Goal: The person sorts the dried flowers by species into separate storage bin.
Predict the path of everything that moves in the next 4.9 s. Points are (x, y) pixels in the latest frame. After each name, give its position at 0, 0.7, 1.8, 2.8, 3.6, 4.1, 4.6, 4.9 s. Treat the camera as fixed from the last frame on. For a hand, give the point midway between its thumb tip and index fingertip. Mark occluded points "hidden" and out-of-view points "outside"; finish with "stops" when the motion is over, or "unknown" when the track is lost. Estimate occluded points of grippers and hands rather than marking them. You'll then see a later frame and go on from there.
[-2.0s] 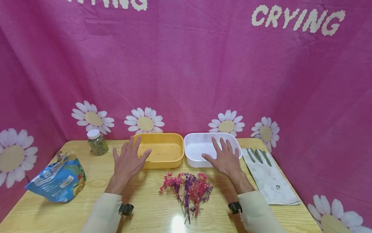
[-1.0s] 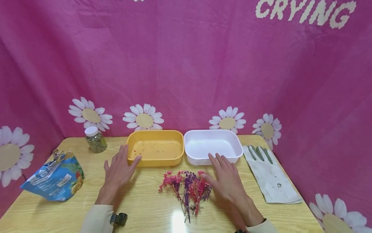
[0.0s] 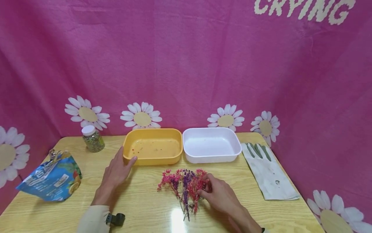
right hand: (201, 183) (198, 188) (207, 184) (204, 188) stops

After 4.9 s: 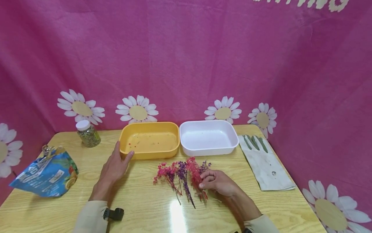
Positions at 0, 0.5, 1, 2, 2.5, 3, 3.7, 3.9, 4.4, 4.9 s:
pink dried flower sprig: (194, 172) (194, 171) (197, 169) (195, 151) (188, 140) (179, 132) (166, 133) (166, 139) stops
right hand: (202, 180) (202, 182) (202, 181) (199, 163) (192, 151) (182, 140) (173, 132) (175, 133) (183, 139) (189, 151)

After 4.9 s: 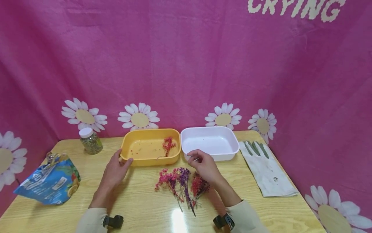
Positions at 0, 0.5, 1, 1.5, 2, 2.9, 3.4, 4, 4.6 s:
right hand: (190, 157) (194, 168) (199, 178) (198, 183) (194, 187) (201, 183) (201, 182) (201, 183) (201, 186)

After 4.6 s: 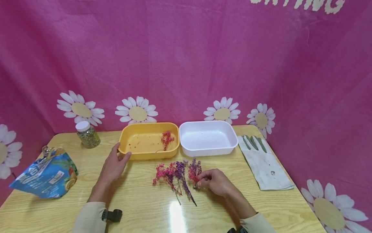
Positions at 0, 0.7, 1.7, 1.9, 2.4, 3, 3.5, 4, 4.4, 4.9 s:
pink dried flower sprig: (194, 173) (194, 170) (180, 143) (176, 139) (172, 133) (171, 141) stops
right hand: (199, 179) (199, 177) (183, 147) (180, 143) (177, 134) (179, 134) (181, 146) (182, 155) (180, 165) (177, 178)

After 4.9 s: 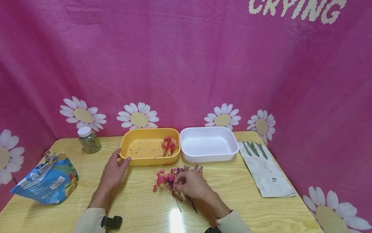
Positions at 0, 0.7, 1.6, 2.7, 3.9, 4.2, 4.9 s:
branching pink dried flower sprig: (166, 180) (166, 180) (169, 171) (169, 176) (173, 174) (173, 164) (176, 149)
right hand: (178, 184) (177, 195) (183, 181) (185, 182) (189, 179) (188, 173) (188, 160)

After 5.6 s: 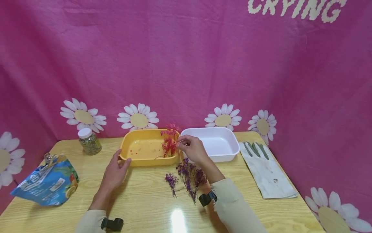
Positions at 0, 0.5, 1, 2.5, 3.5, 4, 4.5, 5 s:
branching pink dried flower sprig: (171, 135) (163, 130) (158, 147) stops
left hand: (130, 152) (130, 152) (130, 152) (130, 149) (147, 151) (160, 157) (172, 170) (175, 183)
right hand: (179, 142) (169, 135) (171, 139) (204, 148) (226, 145) (232, 145) (234, 146) (236, 147)

